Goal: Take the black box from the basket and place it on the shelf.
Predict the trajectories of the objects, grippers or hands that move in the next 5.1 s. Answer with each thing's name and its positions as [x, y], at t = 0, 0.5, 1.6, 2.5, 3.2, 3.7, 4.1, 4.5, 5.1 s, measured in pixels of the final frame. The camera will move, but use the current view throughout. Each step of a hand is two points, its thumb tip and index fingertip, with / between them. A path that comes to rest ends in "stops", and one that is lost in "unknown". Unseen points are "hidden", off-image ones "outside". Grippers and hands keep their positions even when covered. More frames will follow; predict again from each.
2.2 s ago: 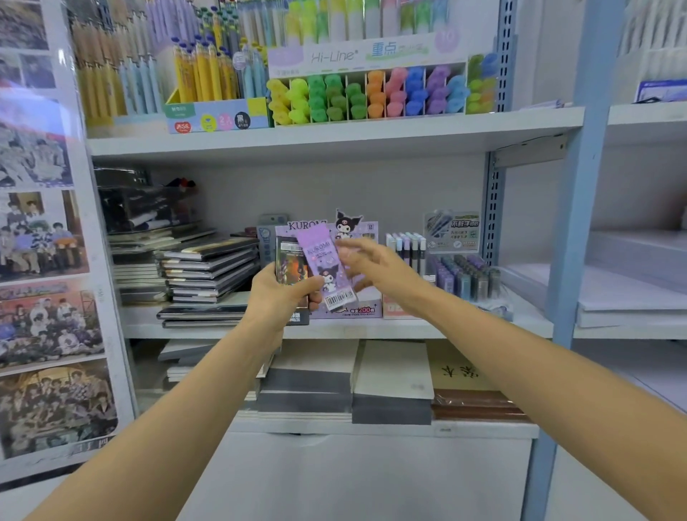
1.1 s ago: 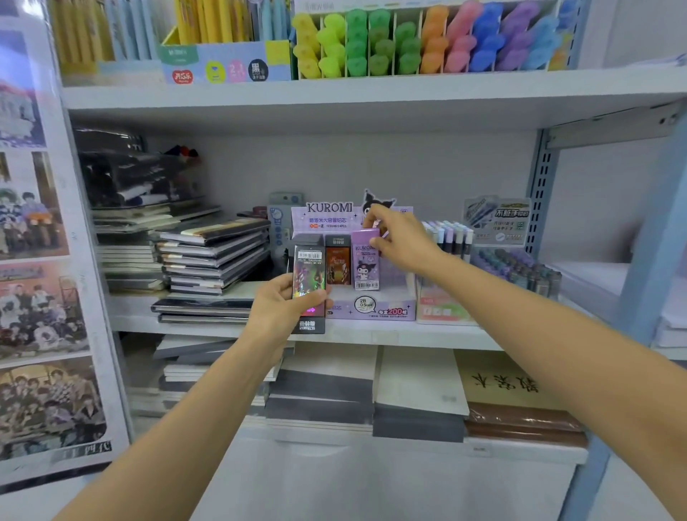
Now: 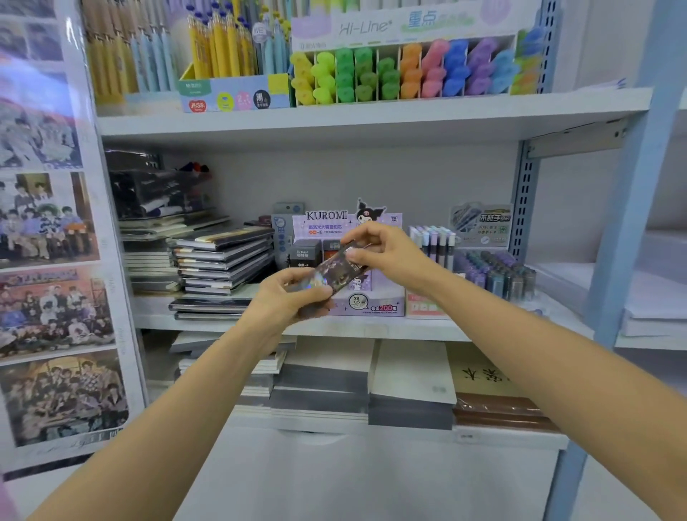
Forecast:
black box with brown artwork: [333, 275] [342, 295] [332, 262] stops
left hand: [332, 292]/[323, 277] [330, 282]/[335, 272] [324, 324]/[322, 302] [348, 501]/[354, 474] outside outside outside outside outside
right hand: [347, 253]/[341, 243] [341, 261]/[334, 239] [334, 245]/[333, 237] [358, 461]/[357, 469] outside outside outside outside outside

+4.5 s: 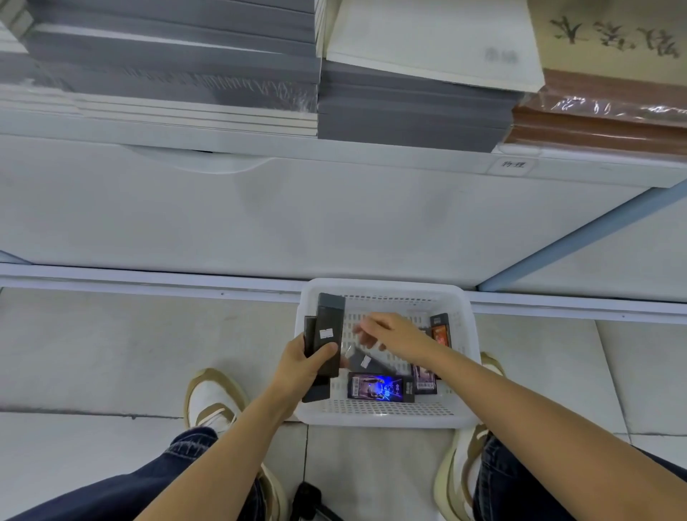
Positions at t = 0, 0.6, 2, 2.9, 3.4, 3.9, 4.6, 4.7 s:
black box with purple artwork: [381, 388] [366, 334] hidden hidden hidden hidden hidden hidden
black box with purple artwork: [328, 334] [301, 317] hidden hidden hidden hidden hidden hidden
black box with purple artwork: [312, 365] [287, 317] hidden hidden hidden hidden hidden hidden
left hand: [335, 343]/[334, 338] [318, 315]/[318, 322] unknown
right hand: [360, 326]/[355, 333] [361, 322]/[356, 317] unknown

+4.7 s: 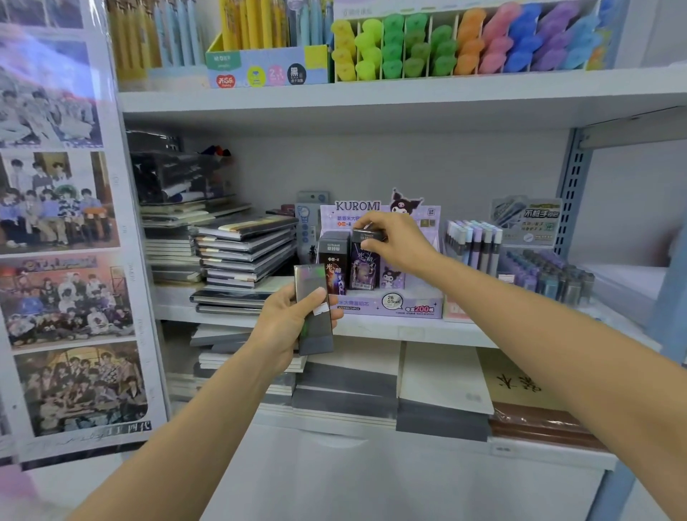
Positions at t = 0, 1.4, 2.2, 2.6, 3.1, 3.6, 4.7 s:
black box with purple artwork: [313, 308] [349, 286] [381, 289] [379, 250] [365, 266] [367, 265] hidden
left hand: [323, 289]/[327, 286] [340, 285]/[345, 286] [371, 286]/[370, 294] [363, 326]/[358, 285] [358, 331]/[352, 293] [356, 347]/[356, 310] outside
right hand: [363, 243]/[355, 230] [378, 269]/[368, 254] [379, 261]/[369, 245] [387, 231]/[390, 223] [367, 253]/[366, 238] [372, 278]/[369, 251] outside

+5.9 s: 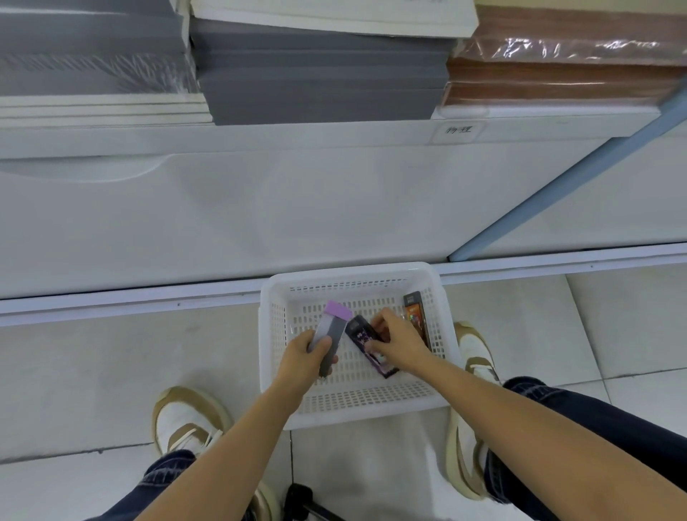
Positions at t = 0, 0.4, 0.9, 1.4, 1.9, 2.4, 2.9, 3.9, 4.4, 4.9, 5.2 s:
purple Kuromi box: [328, 337] [367, 317] [441, 298] [443, 308] [443, 298] [384, 281] [324, 203] hidden hidden hidden hidden
black box with purple artwork: [372, 346] [378, 329] [457, 313] [453, 320] [451, 312] [357, 285] [249, 207] hidden hidden hidden hidden
black box with orange artwork: [416, 320] [416, 320] [422, 325] [419, 331] [389, 332] [347, 309] [203, 257] hidden hidden hidden hidden
left hand: [327, 339]/[331, 342] [363, 319]/[356, 318] [416, 319]/[405, 308] [418, 326]/[407, 313] [391, 322]/[385, 319] [358, 258]/[386, 266] [294, 215]/[276, 177] unknown
right hand: [366, 343]/[373, 326] [365, 303]/[364, 294] [448, 282]/[441, 280] [447, 289]/[440, 288] [445, 280]/[435, 281] [385, 263]/[375, 247] [299, 158]/[290, 75] unknown

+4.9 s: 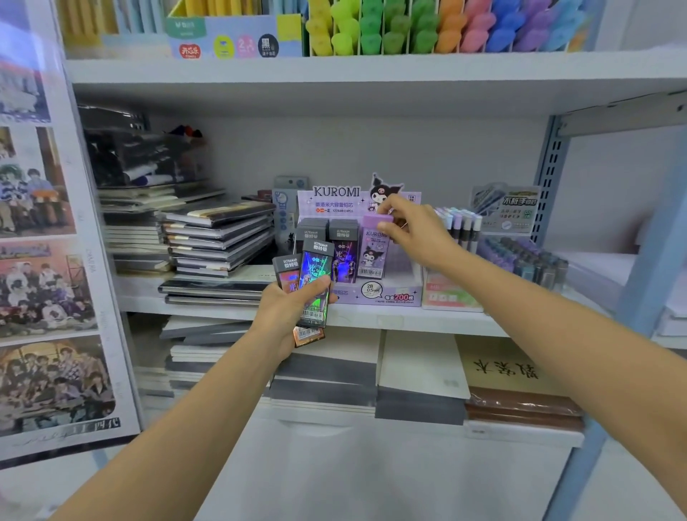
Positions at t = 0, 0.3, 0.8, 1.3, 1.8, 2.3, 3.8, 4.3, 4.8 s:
black box with purple artwork: [315, 283] [321, 283] [342, 281] [416, 218] [406, 232] [400, 242] [403, 255] hidden hidden
black box with orange artwork: [294, 295] [301, 295] [319, 291] [349, 275] [360, 275] [353, 274] [426, 213] [404, 245] [402, 250]
left hand: [330, 279]/[327, 279] [335, 279]/[332, 278] [357, 281]/[351, 276] [350, 256]/[364, 256] [360, 252]/[371, 257] [354, 254]/[366, 257] [381, 288]/[376, 261] [374, 309]/[377, 272] [376, 309]/[380, 273]
right hand: [379, 225]/[379, 218] [377, 229]/[377, 215] [356, 222]/[356, 218] [433, 193]/[433, 179] [411, 211]/[408, 204] [399, 218]/[394, 211] [433, 181]/[429, 178] [402, 214]/[400, 210] [407, 219]/[402, 220]

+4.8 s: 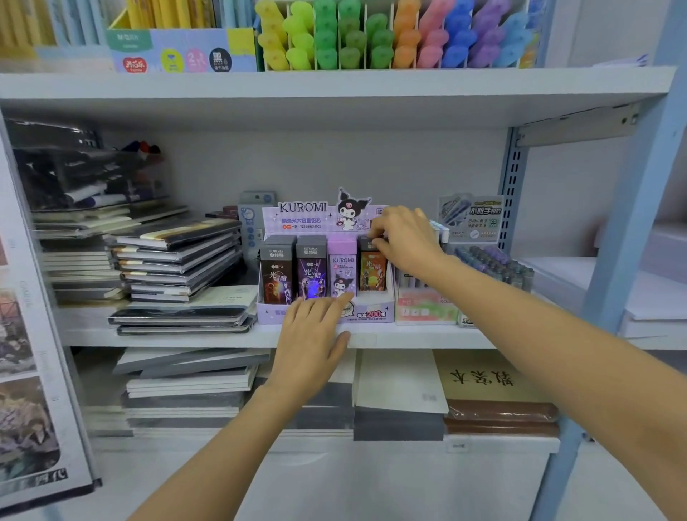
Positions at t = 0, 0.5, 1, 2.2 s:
left hand: [348, 328]/[350, 290] [309, 274]/[296, 237] [312, 274]/[294, 232] [372, 260]/[360, 238]
right hand: [376, 233]/[371, 234] [337, 260]/[331, 231] [318, 267]/[312, 230] [390, 237]/[391, 219]

